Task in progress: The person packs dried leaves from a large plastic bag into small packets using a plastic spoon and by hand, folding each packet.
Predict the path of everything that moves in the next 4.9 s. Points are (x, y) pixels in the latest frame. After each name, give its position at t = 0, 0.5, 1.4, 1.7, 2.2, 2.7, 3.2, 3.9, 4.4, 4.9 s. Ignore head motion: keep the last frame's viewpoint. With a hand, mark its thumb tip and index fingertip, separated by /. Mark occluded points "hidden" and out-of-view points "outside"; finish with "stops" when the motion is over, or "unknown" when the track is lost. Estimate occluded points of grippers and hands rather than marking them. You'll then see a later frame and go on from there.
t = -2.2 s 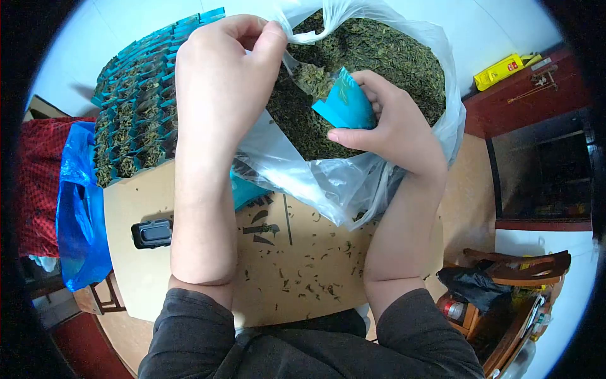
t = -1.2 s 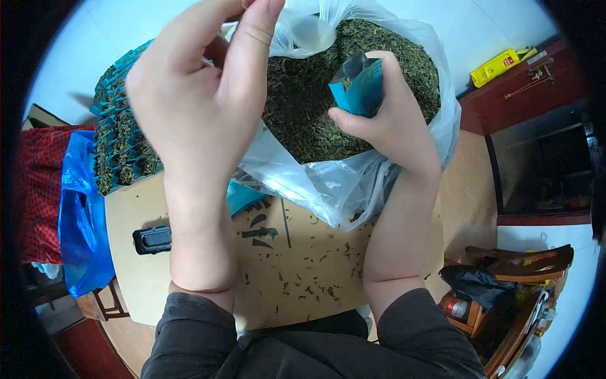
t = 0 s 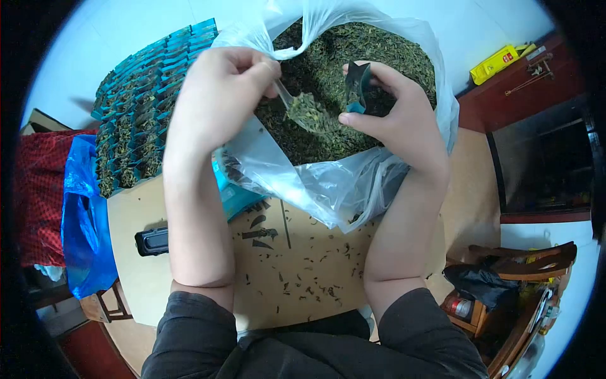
clear plastic spoon: (292, 103) (278, 83) (306, 74) (320, 70) (315, 72) (311, 74) (306, 75) (297, 91) (292, 100) (270, 73)
teal foil packet: (357, 89) (335, 100) (327, 97) (328, 94) (336, 93) (331, 97) (329, 100) (367, 83) (354, 85) (325, 103)
left hand: (273, 68)/(268, 84) (249, 47)/(251, 60) (308, 57)/(295, 49) (319, 57)/(309, 44) (321, 68)/(313, 58) (307, 67)/(291, 59) (291, 50)/(275, 41) (325, 123)/(320, 123) (278, 58)/(271, 71) (252, 34)/(242, 44)
right hand: (347, 116)/(351, 71) (328, 128)/(332, 80) (313, 126)/(319, 86) (318, 123)/(323, 80) (314, 123)/(330, 89) (313, 128)/(321, 84) (320, 126)/(323, 82) (352, 106)/(356, 57) (346, 112)/(348, 64) (316, 131)/(317, 81)

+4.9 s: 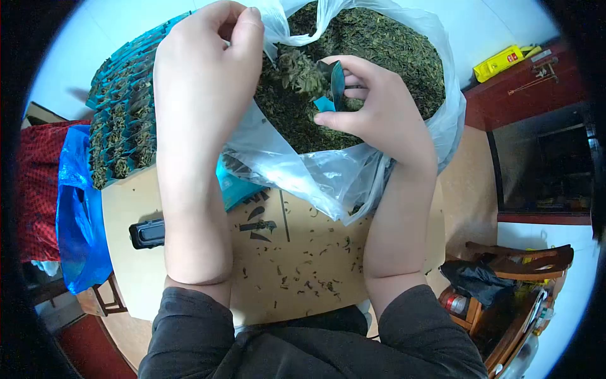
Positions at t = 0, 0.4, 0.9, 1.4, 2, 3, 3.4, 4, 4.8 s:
clear plastic spoon: (275, 57) (294, 63) (322, 74) (316, 73) (272, 101) (303, 98) (319, 126) (296, 56) (321, 58)
teal foil packet: (331, 91) (322, 99) (327, 101) (327, 101) (326, 99) (343, 89) (359, 78) (337, 93) (331, 97)
left hand: (257, 15)/(245, 26) (297, 30)/(277, 28) (320, 48)/(305, 39) (314, 44)/(298, 35) (256, 48)/(234, 52) (300, 75)/(290, 71) (317, 96)/(307, 99) (257, 16)/(254, 27) (325, 20)/(300, 15)
right hand: (321, 119)/(323, 67) (314, 127)/(326, 81) (318, 126)/(335, 79) (317, 126)/(333, 79) (319, 127)/(335, 83) (334, 113)/(351, 71) (349, 97)/(367, 60) (327, 119)/(340, 71) (322, 119)/(337, 77)

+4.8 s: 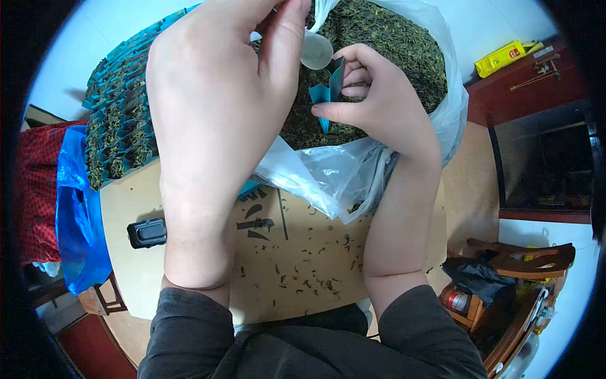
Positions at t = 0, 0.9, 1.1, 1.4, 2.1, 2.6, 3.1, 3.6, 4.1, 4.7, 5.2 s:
clear plastic spoon: (312, 49) (322, 124) (316, 112) (282, 83) (291, 58) (315, 57) (315, 50) (310, 57) (306, 63) (320, 114) (280, 49)
teal foil packet: (328, 91) (358, 69) (357, 69) (346, 75) (314, 91) (319, 91) (320, 93) (324, 98) (361, 57) (357, 62) (334, 73)
left hand: (315, 8)/(289, 5) (318, 97)/(311, 99) (307, 72)/(298, 80) (255, 36)/(252, 55) (266, 11)/(250, 19) (308, 14)/(285, 10) (305, 17)/(288, 10) (324, 46)/(304, 33) (303, 33)/(282, 28) (315, 76)/(303, 84) (246, 7)/(244, 22)
right hand: (318, 114)/(333, 70) (347, 91)/(365, 50) (348, 91)/(366, 50) (337, 102)/(353, 59) (307, 117)/(323, 65) (313, 113)/(326, 64) (313, 113)/(328, 72) (317, 119)/(325, 75) (347, 81)/(364, 40) (347, 86)/(364, 42) (326, 98)/(339, 48)

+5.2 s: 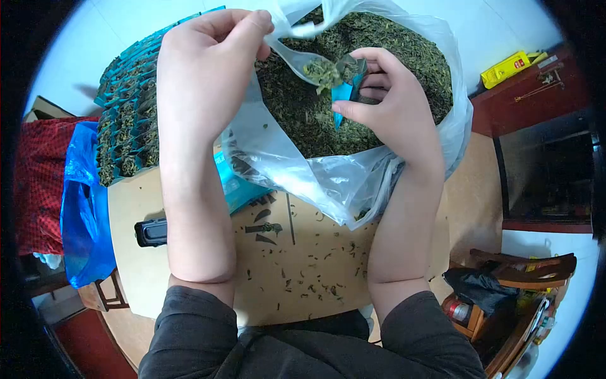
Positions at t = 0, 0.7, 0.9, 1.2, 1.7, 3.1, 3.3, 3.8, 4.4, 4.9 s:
clear plastic spoon: (298, 61) (320, 61) (324, 56) (326, 53) (330, 72) (306, 93) (315, 91) (317, 115) (318, 137) (327, 118)
teal foil packet: (347, 85) (334, 100) (334, 99) (331, 101) (331, 107) (344, 109) (345, 106) (361, 91) (347, 102) (345, 96)
left hand: (268, 18)/(263, 32) (312, 27)/(290, 27) (317, 27)/(294, 21) (305, 15)/(293, 19) (330, 39)/(312, 33) (309, 60)/(291, 56) (315, 58)/(295, 53) (334, 117)/(320, 119) (328, 107)/(317, 112) (317, 75)/(312, 88)
right hand: (339, 108)/(352, 61) (327, 122)/(344, 73) (328, 123)/(349, 74) (325, 123)/(348, 73) (329, 125)/(351, 90) (335, 128)/(341, 95) (335, 124)/(342, 86) (351, 96)/(366, 66) (349, 108)/(352, 79) (348, 109)/(348, 75)

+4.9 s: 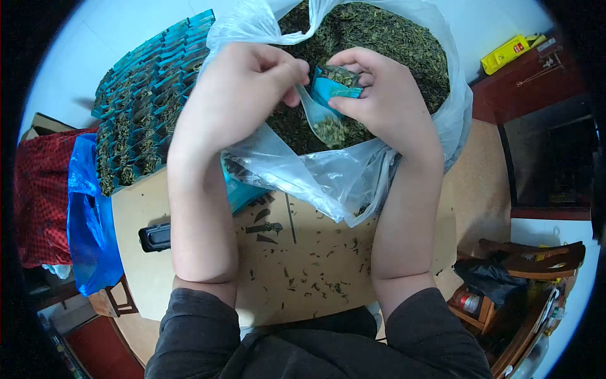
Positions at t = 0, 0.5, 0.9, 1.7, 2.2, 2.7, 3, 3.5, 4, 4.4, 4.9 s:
clear plastic spoon: (315, 113) (298, 49) (317, 48) (325, 56) (310, 82) (296, 122) stops
teal foil packet: (334, 89) (325, 96) (327, 96) (329, 96) (332, 100) (339, 94) (319, 141) (79, 214) (84, 124) (101, 122) (105, 126)
left hand: (301, 70)/(298, 84) (260, 17)/(264, 26) (291, 35)/(290, 28) (309, 46)/(305, 34) (293, 89)/(293, 73) (283, 181)/(279, 149) (305, 217)/(256, 129) (82, 233)/(80, 220) (83, 128)/(84, 139) (96, 122)/(102, 129) (95, 124)/(103, 126)
right hand: (338, 103)/(335, 68) (329, 106)/(330, 61) (330, 105)/(331, 66) (332, 102)/(333, 67) (332, 103)/(334, 68) (343, 107)/(340, 70) (320, 160)/(309, 67) (216, 256)/(156, 170) (258, 175)/(226, 111) (262, 158)/(244, 97) (268, 150)/(249, 89)

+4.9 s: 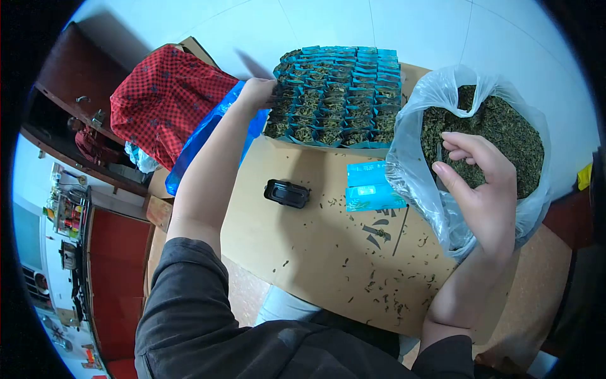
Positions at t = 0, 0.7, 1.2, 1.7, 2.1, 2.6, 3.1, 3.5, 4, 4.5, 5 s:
clear plastic spoon: (439, 159) (439, 159) (439, 159) (439, 159) (439, 159) (439, 159) (439, 159) (439, 159) (439, 159) (447, 188) (465, 166)
teal foil packet: (375, 197) (375, 197) (375, 197) (375, 197) (375, 197) (383, 199) (362, 201) (410, 196) (508, 157) (502, 169) (503, 160)
left hand: (276, 81)/(280, 88) (277, 81)/(278, 83) (276, 80)/(276, 84) (279, 79)/(278, 87) (269, 76)/(271, 87) (374, 210)/(377, 188) (351, 214)/(355, 200) (401, 203)/(414, 187) (450, 156)/(462, 145) (439, 167)/(438, 165) (455, 154)/(454, 148)
right hand: (441, 168)/(448, 134) (444, 166)/(452, 135) (441, 163)/(447, 137) (441, 161)/(448, 136) (449, 159)/(456, 134) (461, 158)/(466, 135) (456, 167)/(463, 141) (424, 242)/(419, 166) (487, 175)/(505, 140) (474, 179)/(492, 136) (477, 179)/(493, 137)

